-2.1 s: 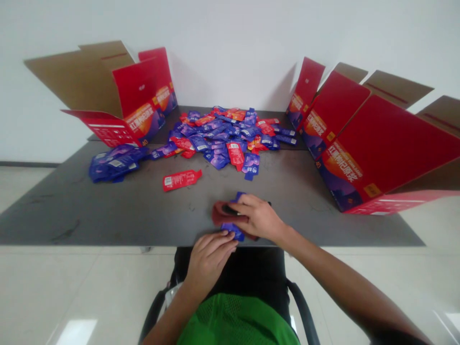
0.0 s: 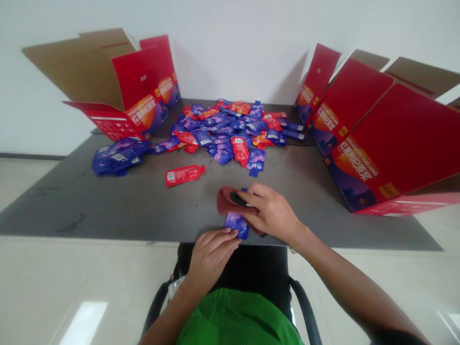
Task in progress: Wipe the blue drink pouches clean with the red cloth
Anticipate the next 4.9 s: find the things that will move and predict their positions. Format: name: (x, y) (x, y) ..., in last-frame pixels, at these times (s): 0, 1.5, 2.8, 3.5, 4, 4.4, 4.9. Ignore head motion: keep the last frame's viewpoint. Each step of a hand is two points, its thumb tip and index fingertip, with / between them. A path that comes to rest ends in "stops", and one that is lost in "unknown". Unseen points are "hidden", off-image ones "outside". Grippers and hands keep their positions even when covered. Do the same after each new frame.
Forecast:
red cloth: (231, 201) (227, 215) (232, 211) (290, 193) stops
blue drink pouch: (236, 223) (241, 200) (236, 227) (242, 215) (239, 216) (238, 217) (249, 195)
left hand: (235, 245)/(240, 241) (234, 244)/(240, 241) (235, 245)/(240, 241) (250, 202)/(239, 189) (250, 203)/(243, 184) (248, 200)/(244, 186) (247, 207)/(258, 206)
right hand: (240, 208)/(233, 194) (239, 218)/(232, 204) (237, 216)/(233, 205) (291, 194)/(292, 193) (290, 195)/(289, 193) stops

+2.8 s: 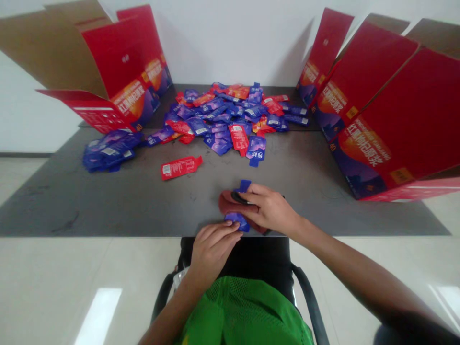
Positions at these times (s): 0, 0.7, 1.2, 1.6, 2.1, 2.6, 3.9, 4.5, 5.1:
red cloth: (233, 203) (294, 182) (292, 183) (291, 183) (293, 184) (283, 178) (243, 183) (248, 173) (244, 173)
blue drink pouch: (238, 219) (243, 207) (241, 208) (240, 208) (250, 187) (245, 199) (244, 203) (245, 200) (245, 200)
left hand: (237, 237)/(242, 234) (251, 193)/(239, 180) (252, 194)/(243, 175) (249, 191)/(245, 176) (249, 199)/(260, 198) (248, 246)/(253, 229) (245, 238)/(252, 232) stops
right hand: (238, 208)/(233, 197) (295, 183)/(296, 182) (294, 184)/(293, 182) (293, 185)/(292, 183) (292, 184)/(292, 183) (283, 183)/(282, 181) (247, 191)/(241, 179) (252, 180)/(247, 168) (247, 180)/(243, 169)

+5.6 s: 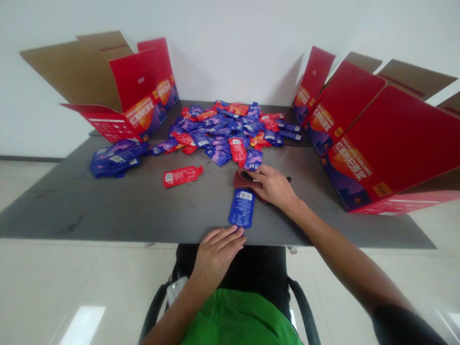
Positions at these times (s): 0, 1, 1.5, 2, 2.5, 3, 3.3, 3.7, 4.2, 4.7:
red cloth: (246, 182) (275, 168) (275, 169) (274, 170) (270, 172) (268, 175) (267, 175) (268, 176) (265, 184) (268, 186)
blue drink pouch: (242, 208) (246, 206) (242, 191) (99, 130) (116, 145) (122, 145) (125, 144) (134, 143) stops
blue drink pouch: (220, 151) (220, 151) (220, 151) (220, 151) (220, 151) (220, 151) (220, 151) (220, 151) (221, 149) (227, 180)
left hand: (242, 246)/(248, 241) (262, 224)/(246, 198) (234, 198)/(232, 204) (98, 146)/(96, 140) (118, 157)/(124, 146) (123, 157)/(122, 150) (131, 159)/(127, 152) (149, 151)/(148, 146) (234, 166)/(227, 154) (235, 201)/(233, 186)
right hand: (248, 187)/(245, 177) (277, 170)/(276, 164) (277, 171)/(275, 164) (275, 172)/(274, 164) (272, 174)/(270, 169) (271, 175)/(269, 171) (271, 176)/(268, 170) (269, 176)/(266, 170) (265, 186)/(260, 182) (268, 185)/(264, 184)

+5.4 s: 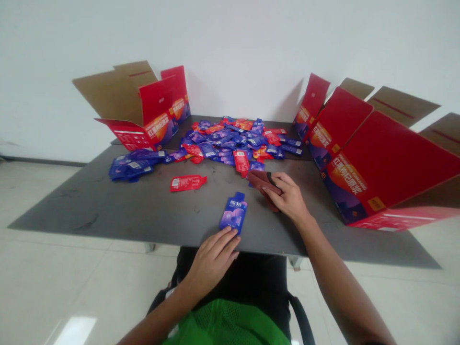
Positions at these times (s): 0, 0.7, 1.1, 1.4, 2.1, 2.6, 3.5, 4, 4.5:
red cloth: (264, 186) (227, 204) (235, 195) (233, 197) (222, 225) (226, 218) (224, 219) (228, 209) (233, 201)
blue drink pouch: (234, 215) (231, 221) (231, 217) (230, 218) (234, 206) (234, 203) (234, 203) (230, 222) (231, 219)
right hand: (264, 189)/(262, 182) (236, 210)/(228, 198) (238, 203)/(234, 194) (236, 205)/(233, 195) (230, 222)/(225, 212) (232, 218)/(228, 208) (231, 219)/(226, 209) (233, 213)/(230, 203) (235, 207)/(232, 198)

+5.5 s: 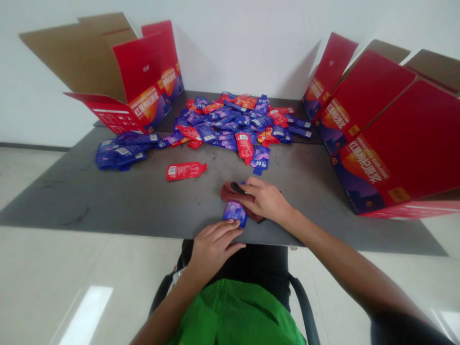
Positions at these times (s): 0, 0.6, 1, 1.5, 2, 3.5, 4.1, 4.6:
red cloth: (236, 195) (240, 188) (280, 180) (284, 185) (286, 185) (224, 216) (239, 185) (237, 184)
blue drink pouch: (235, 213) (236, 209) (243, 205) (240, 210) (239, 206) (234, 198) (234, 211) (234, 212)
left hand: (245, 244)/(242, 232) (244, 245)/(241, 232) (244, 205)/(243, 200) (251, 198)/(244, 180) (247, 217)/(252, 216) (227, 244)/(236, 238) stops
right hand: (238, 199)/(234, 188) (242, 192)/(239, 183) (282, 183)/(281, 181) (285, 185)/(283, 182) (287, 183)/(285, 180) (231, 217)/(224, 205) (239, 195)/(235, 184) (240, 192)/(235, 180)

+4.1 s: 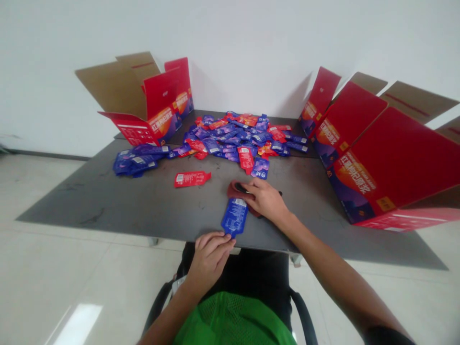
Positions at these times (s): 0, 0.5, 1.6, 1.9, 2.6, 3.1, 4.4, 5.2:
red cloth: (240, 193) (238, 191) (230, 204) (231, 203) (237, 189) (246, 184) (272, 174) (267, 178)
blue drink pouch: (235, 217) (234, 218) (233, 224) (233, 222) (235, 216) (236, 215) (155, 133) (155, 149)
left hand: (229, 248)/(236, 242) (229, 248)/(236, 242) (229, 249)/(235, 243) (229, 248)/(236, 242) (229, 248)/(236, 241) (229, 249)/(236, 242) (146, 142)/(147, 138) (149, 153)/(152, 146)
right hand: (240, 202)/(236, 192) (241, 199)/(236, 188) (237, 210)/(232, 199) (234, 208)/(230, 197) (239, 197)/(235, 187) (248, 188)/(245, 180) (272, 175)/(273, 175) (267, 178)/(266, 174)

